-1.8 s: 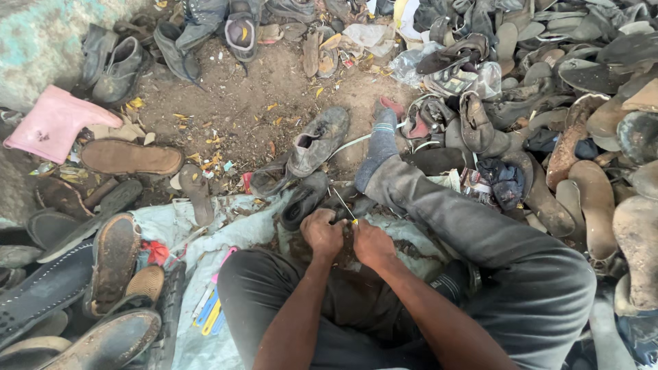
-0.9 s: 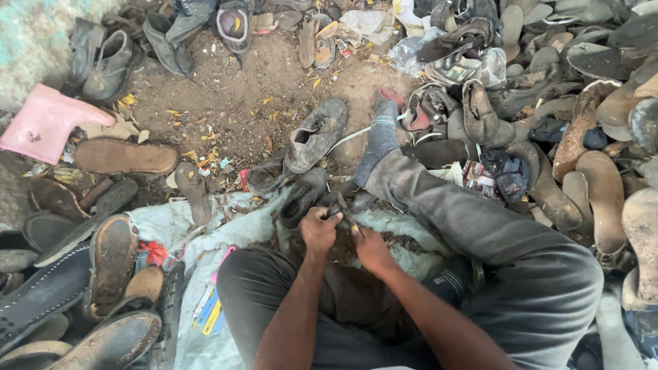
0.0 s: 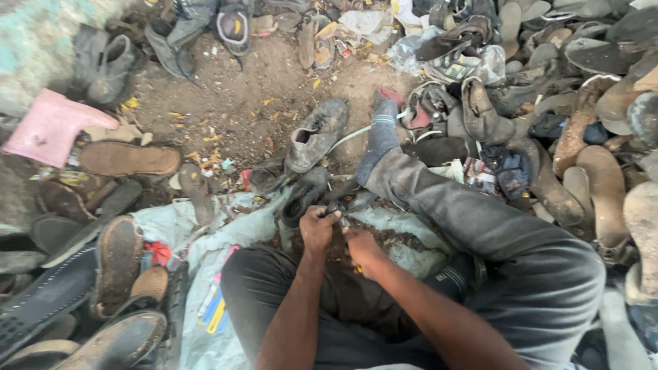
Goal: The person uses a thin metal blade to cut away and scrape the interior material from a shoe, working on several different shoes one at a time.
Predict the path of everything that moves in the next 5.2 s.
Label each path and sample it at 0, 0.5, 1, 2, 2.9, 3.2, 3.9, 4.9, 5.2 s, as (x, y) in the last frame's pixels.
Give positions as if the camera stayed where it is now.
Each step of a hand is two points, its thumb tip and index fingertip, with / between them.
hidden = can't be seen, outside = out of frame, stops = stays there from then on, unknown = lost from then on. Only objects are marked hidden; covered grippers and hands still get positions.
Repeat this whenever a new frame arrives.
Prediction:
yellow-handled knife: (347, 231) (340, 248) (335, 254) (369, 239) (383, 213) (383, 228) (386, 230) (376, 236) (378, 236)
dark worn shoe with brown sole: (337, 199) (335, 199) (333, 200) (352, 210) (345, 201) (342, 200) (350, 196) (350, 201) (350, 207)
left hand: (339, 212)/(331, 212) (335, 209)/(329, 209) (334, 210)/(332, 206) (356, 236)/(351, 229) (355, 221)/(354, 218) (357, 216)/(350, 214) (362, 217)/(355, 212) (366, 211)/(360, 214) (354, 211)/(347, 217)
right hand: (347, 239)/(342, 248) (339, 247)/(338, 255) (338, 262)/(337, 274) (367, 239)/(372, 243) (383, 226)/(386, 217) (379, 232)/(385, 230) (381, 235)/(386, 229) (378, 248)/(372, 249) (382, 248)/(378, 247)

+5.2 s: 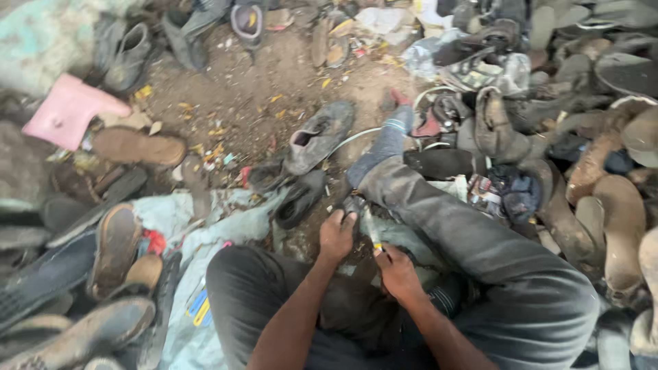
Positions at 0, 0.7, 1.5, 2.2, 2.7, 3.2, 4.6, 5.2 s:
yellow-handled knife: (376, 244) (365, 238) (376, 264) (376, 278) (373, 255) (370, 264) (395, 235) (381, 221)
dark worn shoe with brown sole: (351, 212) (356, 214) (363, 221) (364, 219) (369, 221) (370, 220) (334, 199) (328, 196)
left hand: (354, 216)/(347, 221) (357, 218)/(350, 228) (362, 220)/(362, 227) (349, 217)/(356, 217) (348, 214)/(358, 207) (358, 242)/(365, 234) (371, 212)/(366, 208) (367, 204)/(361, 198)
right hand: (378, 256)/(375, 255) (363, 246)/(368, 247) (374, 277)/(379, 270) (370, 285)/(378, 269) (367, 267)/(372, 263) (366, 273)/(370, 266) (401, 248)/(403, 245) (379, 231)/(380, 223)

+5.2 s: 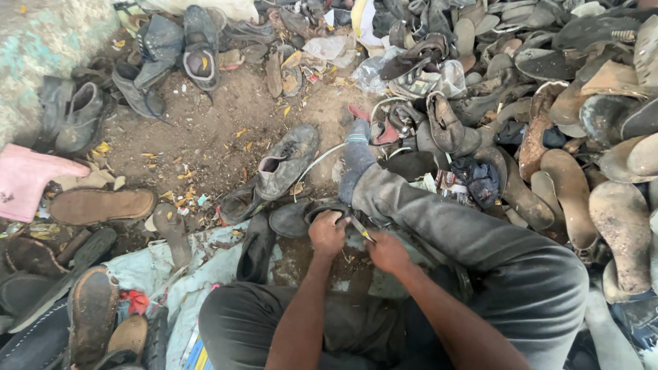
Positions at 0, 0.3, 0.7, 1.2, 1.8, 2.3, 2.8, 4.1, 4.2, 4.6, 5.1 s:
yellow-handled knife: (364, 232) (364, 248) (353, 247) (338, 242) (346, 251) (370, 236) (366, 243) (357, 253) (356, 248) (360, 243) (356, 257)
dark worn shoe with brown sole: (308, 218) (309, 219) (310, 217) (304, 213) (306, 212) (327, 214) (323, 219) (331, 207) (330, 206) (331, 206) (339, 211)
left hand: (348, 218)/(341, 214) (344, 218)/(337, 217) (333, 211)/(331, 217) (314, 203)/(312, 203) (319, 228)/(319, 219) (343, 222)/(340, 217) (345, 222)/(339, 218) (338, 232)/(333, 226) (341, 231)/(336, 228) (348, 228)/(344, 226) (348, 230)/(343, 227)
right hand: (363, 242)/(363, 234) (363, 257)/(365, 243) (355, 261)/(356, 244) (342, 257)/(345, 243) (348, 267)/(350, 245) (373, 247)/(370, 227) (368, 253)/(367, 238) (359, 264)/(360, 250) (357, 259)/(357, 247) (359, 250)/(359, 238) (356, 267)/(359, 263)

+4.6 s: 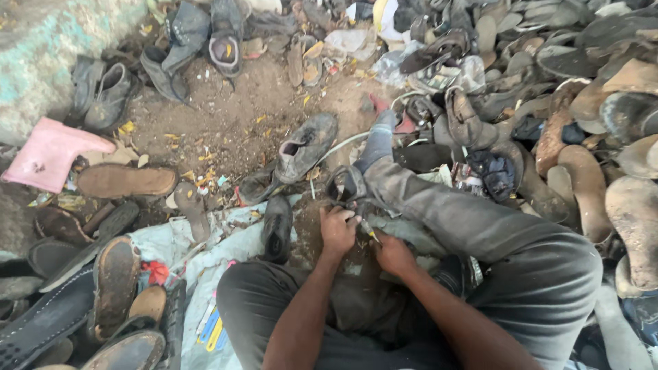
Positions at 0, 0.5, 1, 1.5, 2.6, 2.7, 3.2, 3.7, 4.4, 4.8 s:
yellow-handled knife: (371, 233) (366, 247) (364, 252) (363, 295) (359, 214) (355, 209) (355, 220) (348, 228) (374, 251) (374, 257)
dark worn shoe with brown sole: (344, 195) (353, 200) (351, 207) (353, 214) (345, 210) (343, 209) (345, 211) (345, 217) (361, 226) (361, 229)
dark leather shoe upper: hidden hidden hidden hidden hidden hidden hidden hidden (340, 239) (338, 255)
left hand: (360, 218)/(356, 215) (361, 219)/(356, 216) (353, 213)/(354, 217) (341, 204)/(340, 210) (339, 219)/(327, 218) (339, 220)/(327, 219) (340, 220)/(330, 223) (328, 230)/(321, 238) (335, 256)/(329, 260) (331, 266)/(330, 269)
right hand: (370, 240)/(370, 229) (365, 256)/(369, 254) (360, 267)/(363, 258) (369, 310)/(367, 293) (362, 227)/(358, 205) (360, 224)/(355, 202) (360, 233)/(359, 225) (357, 240)/(356, 239) (387, 262)/(372, 245) (390, 265)/(374, 253)

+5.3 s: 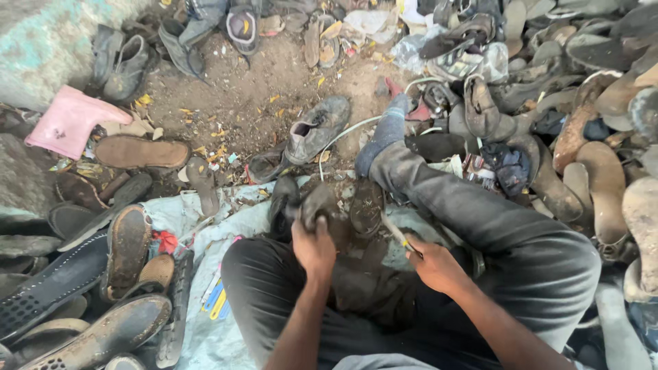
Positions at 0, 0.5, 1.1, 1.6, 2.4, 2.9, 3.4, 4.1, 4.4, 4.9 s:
yellow-handled knife: (404, 243) (395, 239) (390, 236) (391, 230) (392, 222) (380, 223) (386, 217) (390, 225) (374, 216) (366, 213)
dark worn shoe with brown sole: (366, 208) (366, 208) (366, 208) (361, 209) (353, 212) (137, 245) hidden hidden hidden hidden
dark leather shoe upper: (320, 207) (357, 192) (317, 198) outside hidden hidden hidden hidden hidden hidden
black low-cut shoe: (284, 207) (284, 207) (284, 207) (284, 207) (284, 207) (284, 207) (306, 194) (348, 194) (359, 195) (356, 195)
left hand: (323, 221)/(309, 218) (375, 232)/(355, 204) (315, 229)/(300, 217) (560, 75)/(524, 44) (338, 222)/(337, 220) (175, 235)/(165, 226) (310, 217)/(300, 210) (345, 212)/(342, 206) (353, 214)/(349, 205) (352, 216)/(353, 211)
right hand: (409, 255)/(408, 237) (402, 251)/(394, 235) (391, 246)/(390, 224) (382, 243)/(378, 233) (394, 237)/(398, 219) (381, 235)/(384, 215) (388, 232)/(393, 213) (395, 242)/(395, 223) (381, 232)/(380, 211) (375, 230)/(372, 209)

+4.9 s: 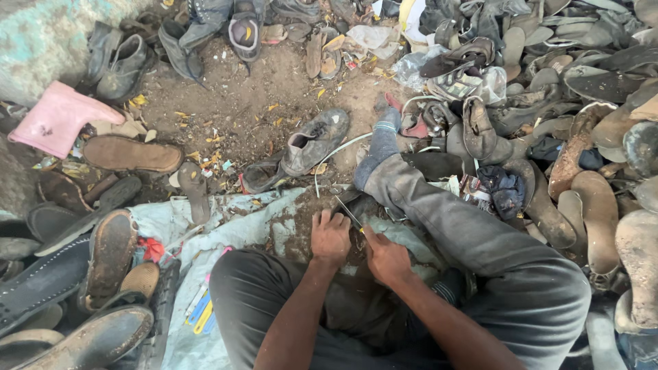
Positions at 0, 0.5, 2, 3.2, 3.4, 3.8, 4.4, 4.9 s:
yellow-handled knife: (360, 227) (363, 234) (367, 237) (360, 239) (356, 233) (355, 239) (347, 240) (349, 250)
left hand: (346, 229)/(347, 224) (349, 228)/(345, 227) (339, 227)/(341, 220) (337, 220)/(335, 216) (337, 220)/(337, 217) (339, 221)/(338, 216) (340, 222)/(338, 217) (353, 227)/(350, 223)
right hand: (368, 246)/(366, 224) (375, 262)/(372, 233) (373, 254)/(371, 234) (366, 260)/(364, 235) (358, 245)/(358, 229) (357, 251)/(353, 245) (345, 252)/(342, 253) (347, 258)/(351, 250)

